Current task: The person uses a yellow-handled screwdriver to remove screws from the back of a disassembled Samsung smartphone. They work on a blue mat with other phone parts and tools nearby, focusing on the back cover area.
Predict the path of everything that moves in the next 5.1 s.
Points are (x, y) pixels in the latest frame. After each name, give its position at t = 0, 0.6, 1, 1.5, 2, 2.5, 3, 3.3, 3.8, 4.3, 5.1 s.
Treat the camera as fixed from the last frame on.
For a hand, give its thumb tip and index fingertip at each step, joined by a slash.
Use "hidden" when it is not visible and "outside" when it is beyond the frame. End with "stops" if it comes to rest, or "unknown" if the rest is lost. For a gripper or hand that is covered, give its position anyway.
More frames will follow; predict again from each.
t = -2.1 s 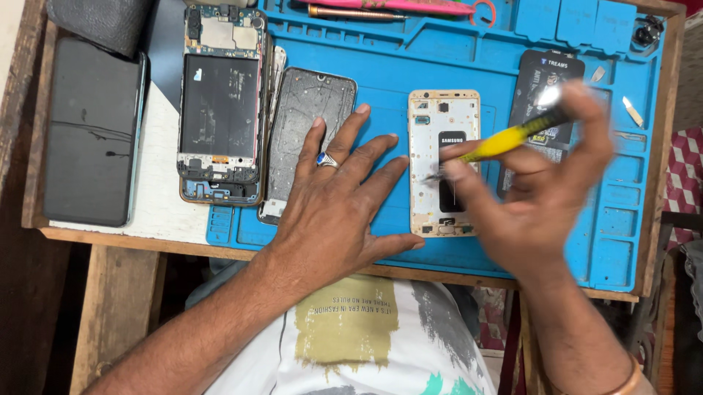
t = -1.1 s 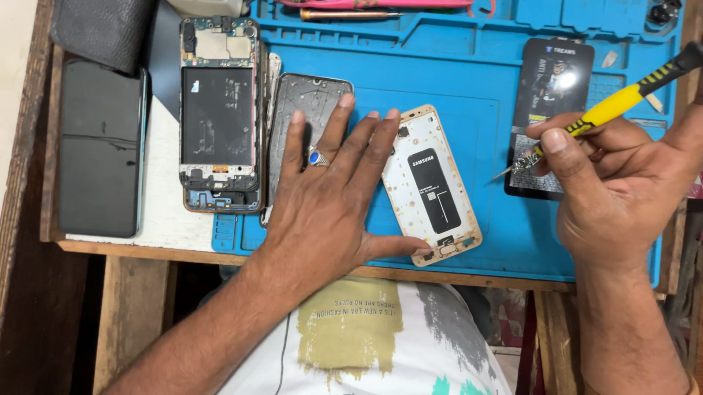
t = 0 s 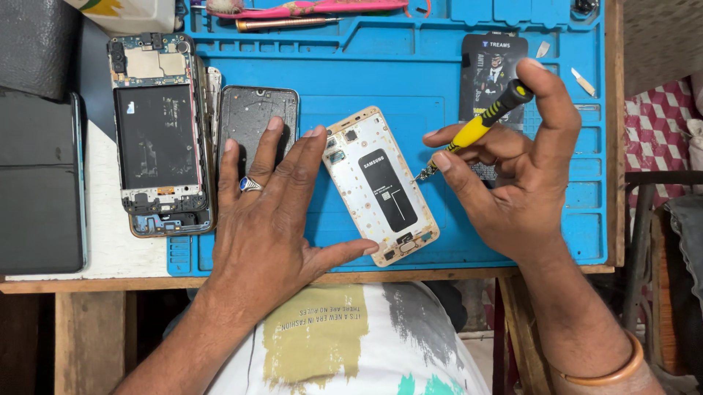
yellow and black screwdriver: (472, 132) (472, 133) (473, 134) (474, 135) (464, 151) (459, 155) (470, 147) (464, 141) (473, 138) (475, 133) (470, 150)
left hand: (370, 257)/(314, 139) (373, 255)/(319, 138) (374, 255)/(320, 139) (376, 255)/(322, 139) (377, 254)/(323, 138) (379, 252)/(325, 138) (380, 251)/(327, 137) (381, 252)/(327, 136) (383, 252)/(329, 137) (384, 254)/(331, 138) (392, 271)/(345, 133)
right hand: (443, 155)/(528, 69) (444, 156)/(527, 76) (445, 156)/(531, 79) (446, 156)/(528, 79) (438, 166)/(510, 110) (426, 165)/(503, 101) (447, 159)/(520, 106) (444, 172)/(505, 102) (438, 168)/(512, 102) (453, 166)/(523, 93) (455, 172)/(513, 116)

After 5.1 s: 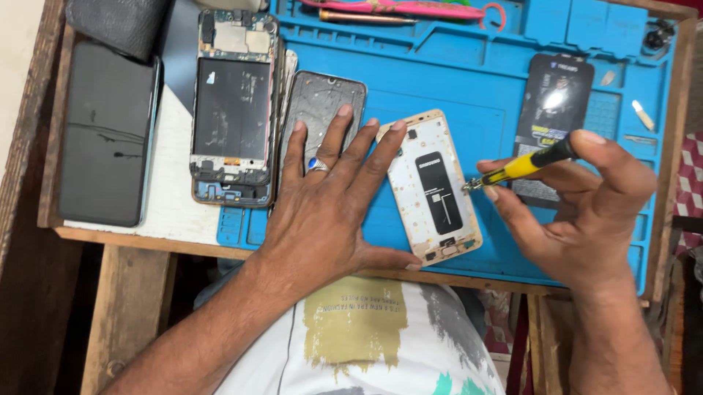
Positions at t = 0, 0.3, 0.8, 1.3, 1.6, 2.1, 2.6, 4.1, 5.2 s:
yellow and black screwdriver: (521, 166) (522, 167) (526, 164) (543, 148) (568, 141) (515, 136) (511, 140) (497, 148) (494, 141)
white and gold Samsung phone: (429, 188) (430, 188) (430, 188) (432, 188) (445, 216) (453, 218) stops
left hand: (418, 276)/(392, 132) (417, 283)/(395, 134) (418, 281)/(395, 135) (420, 280)/(399, 128) (421, 267)/(403, 133) (423, 251)/(412, 160) (424, 256)/(410, 156) (422, 255)/(408, 154) (419, 252)/(406, 150)
right hand: (498, 186)/(578, 137) (495, 191)/(576, 141) (487, 181)/(585, 136) (498, 175)/(600, 121) (515, 170)/(645, 101) (479, 162)/(581, 108) (471, 166)/(575, 107) (462, 169)/(548, 110) (459, 170)/(542, 105)

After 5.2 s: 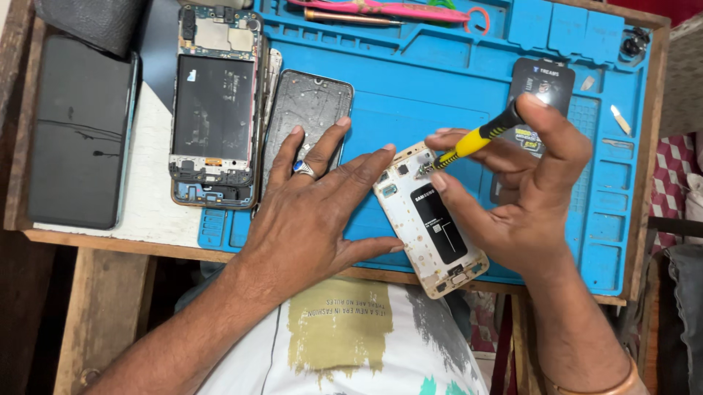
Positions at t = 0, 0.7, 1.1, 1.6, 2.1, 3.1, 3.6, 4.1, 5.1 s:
yellow and black screwdriver: (472, 143) (476, 145) (478, 146) (474, 154) (476, 159) (499, 115) (495, 114) (443, 123) (483, 112)
white and gold Samsung phone: (431, 219) (429, 219) (429, 219) (430, 219) (430, 219) (431, 218) (431, 218) (403, 171) (427, 227)
left hand: (399, 255)/(386, 150) (403, 254)/(381, 136) (403, 253)/(385, 135) (406, 254)/(382, 132) (404, 257)/(374, 128) (402, 242)/(372, 172) (402, 243)/(370, 171) (371, 170)/(367, 156) (394, 244)/(363, 171)
right hand: (438, 172)/(519, 105) (447, 169)/(527, 122) (448, 172)/(531, 119) (448, 176)/(529, 124) (446, 173)/(527, 141) (468, 143)/(561, 92) (461, 140)/(551, 90) (424, 142)/(470, 98) (452, 139)/(532, 77)

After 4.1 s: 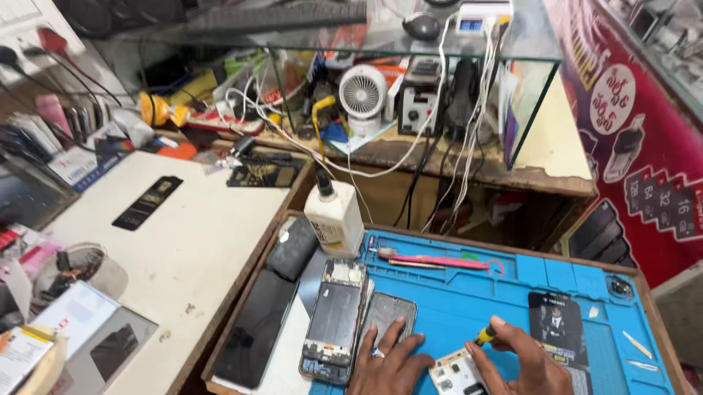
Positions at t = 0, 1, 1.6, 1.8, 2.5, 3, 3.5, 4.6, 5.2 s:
yellow and black screwdriver: (484, 336) (501, 329) (497, 327) (498, 326) (491, 331) (490, 326) (495, 327) (559, 319) (553, 320)
white and gold Samsung phone: (459, 379) outside outside outside outside outside outside outside outside
left hand: (430, 373)/(427, 361) outside/(421, 371) outside/(419, 374) outside/(418, 376) outside/(418, 376) outside/(418, 376) outside/(419, 377) outside outside
right hand: (474, 352)/(500, 318) (486, 348)/(523, 309) (476, 347)/(521, 307) (477, 345)/(520, 307) (475, 349)/(513, 314) (478, 346)/(512, 307) (478, 346)/(521, 312) (536, 345)/(599, 314) (528, 343)/(590, 319)

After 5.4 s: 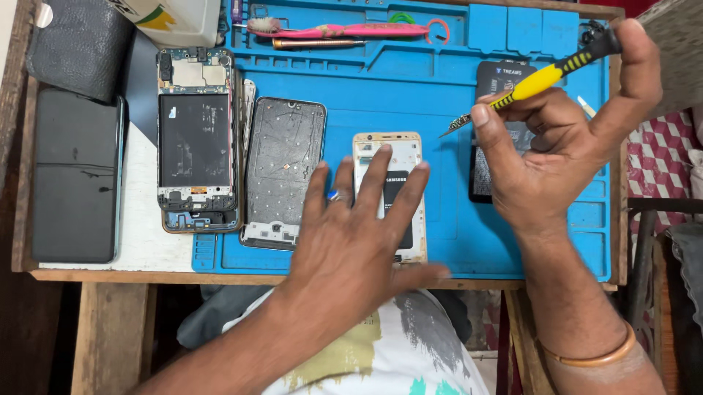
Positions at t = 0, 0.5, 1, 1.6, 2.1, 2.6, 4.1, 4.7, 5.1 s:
yellow and black screwdriver: (534, 83) (566, 78) (625, 101) (537, 193) (526, 189) (526, 189) (515, 183) (512, 191) (527, 181)
white and gold Samsung phone: (390, 203) (401, 195) (391, 180) (384, 194) (385, 189) stops
left hand: (439, 280)/(420, 171) (430, 235)/(445, 124) (340, 215)/(424, 140) (386, 237)/(372, 157) (386, 230)/(367, 152) stops
right hand: (492, 120)/(605, 70) (505, 120)/(610, 80) (540, 143)/(619, 113) (495, 215)/(563, 170) (487, 208)/(581, 165) (493, 213)/(591, 165) (479, 206)/(526, 168) (481, 209)/(565, 159) (485, 200)/(585, 162)

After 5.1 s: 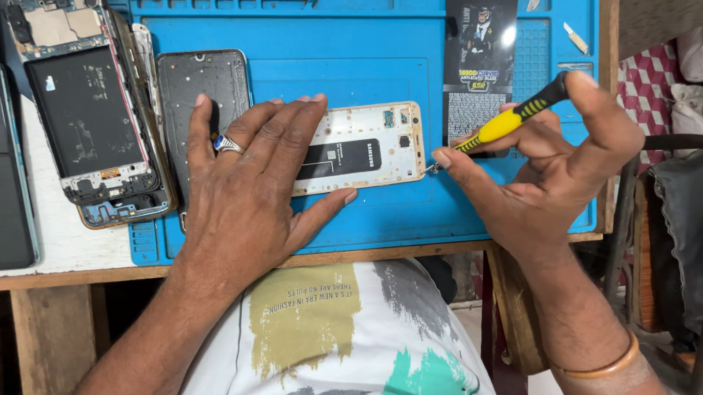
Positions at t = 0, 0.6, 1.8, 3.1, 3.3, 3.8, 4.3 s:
yellow and black screwdriver: (500, 126) (491, 132) (529, 71) (488, 76) (466, 93) (483, 73) (473, 82)
white and gold Samsung phone: (345, 150) (345, 148) (354, 164) stops
left hand: (352, 199)/(314, 104) (355, 199)/(317, 105) (356, 218)/(329, 115) stops
right hand: (456, 153)/(564, 97) (449, 158)/(557, 92) (488, 106)/(599, 19) (447, 106)/(553, 42) (437, 115)/(523, 48) (443, 103)/(548, 35) (435, 121)/(523, 41)

